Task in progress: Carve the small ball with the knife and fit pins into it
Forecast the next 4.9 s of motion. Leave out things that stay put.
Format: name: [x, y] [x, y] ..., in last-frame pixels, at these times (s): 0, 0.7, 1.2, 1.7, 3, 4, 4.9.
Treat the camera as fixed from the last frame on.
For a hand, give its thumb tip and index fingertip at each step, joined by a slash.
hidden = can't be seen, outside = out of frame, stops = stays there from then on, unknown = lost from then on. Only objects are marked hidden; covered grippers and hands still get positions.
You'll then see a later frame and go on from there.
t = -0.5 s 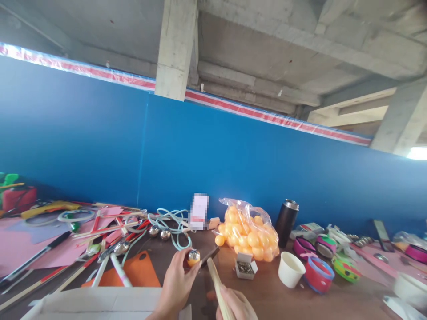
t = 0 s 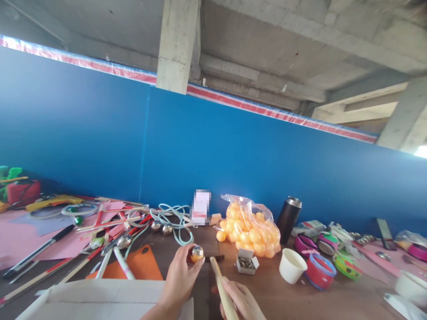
small hammer with wooden handle: [220, 283] [218, 286] [211, 295] stops
right hand: [224, 274]/[216, 296] [222, 279]/[225, 303] [230, 271]/[232, 289] [245, 254]/[243, 258] [251, 262]/[250, 266] [256, 256]/[253, 255] [229, 263]/[226, 260]

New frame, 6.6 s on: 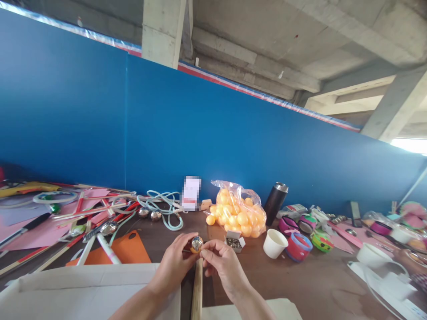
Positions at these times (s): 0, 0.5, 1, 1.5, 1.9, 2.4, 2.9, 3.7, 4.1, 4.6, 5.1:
orange ball studded with silver pins: [197, 244] [197, 247] [197, 246] [198, 246] [199, 249] [197, 245] [195, 241] [178, 231] stops
small hammer with wooden handle: [198, 277] [198, 277] [198, 277] [198, 277] [198, 277] [198, 277] [199, 269] [200, 248] [202, 246] [198, 251] [197, 252]
left hand: [197, 252]/[198, 236] [197, 255]/[201, 239] [196, 254]/[200, 239] [199, 254]/[201, 240] [200, 256]/[202, 242] [198, 254]/[198, 237] [197, 247]/[196, 232] [184, 233]/[180, 226] stops
right hand: [203, 250]/[202, 250] [205, 249]/[206, 251] [204, 248]/[205, 251] [204, 247]/[205, 251] [204, 247]/[207, 252] [213, 239]/[213, 248] [196, 284]/[199, 261] [200, 265]/[200, 242] [205, 263]/[202, 239] [206, 265]/[200, 243] [205, 270]/[197, 250]

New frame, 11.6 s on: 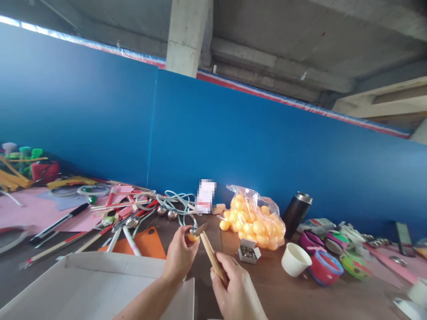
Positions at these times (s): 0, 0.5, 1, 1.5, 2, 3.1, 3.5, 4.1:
small hammer with wooden handle: [211, 256] [215, 253] [224, 251] [217, 282] stops
left hand: [196, 238]/[192, 229] [197, 239]/[193, 231] [197, 236]/[193, 226] [199, 239]/[196, 228] [199, 241]/[197, 230] [200, 245]/[199, 232] stops
right hand: [217, 270]/[212, 256] [219, 268]/[214, 255] [223, 261]/[220, 254] [229, 263]/[222, 263] [254, 252]/[249, 252] [249, 252]/[248, 256] [250, 252]/[250, 256] [254, 247]/[251, 250]

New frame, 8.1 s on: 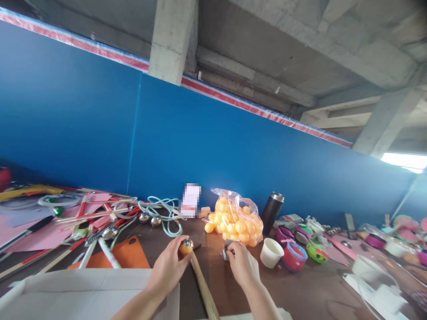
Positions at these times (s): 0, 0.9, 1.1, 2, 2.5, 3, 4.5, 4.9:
orange ball studded with silver pins: [187, 247] [187, 246] [187, 246] [193, 249] [195, 250] [196, 251] stops
small metal pin: hidden [210, 247] [203, 251] [200, 255] stops
left hand: [187, 252]/[189, 238] [187, 253]/[189, 238] [188, 252]/[189, 236] [196, 256]/[195, 240] [196, 257]/[197, 241] [196, 258]/[199, 242] stops
right hand: [232, 251]/[230, 254] [211, 243]/[210, 250] [205, 247]/[204, 256] [202, 252]/[202, 259] [201, 252]/[200, 253] [203, 251]/[203, 257] stops

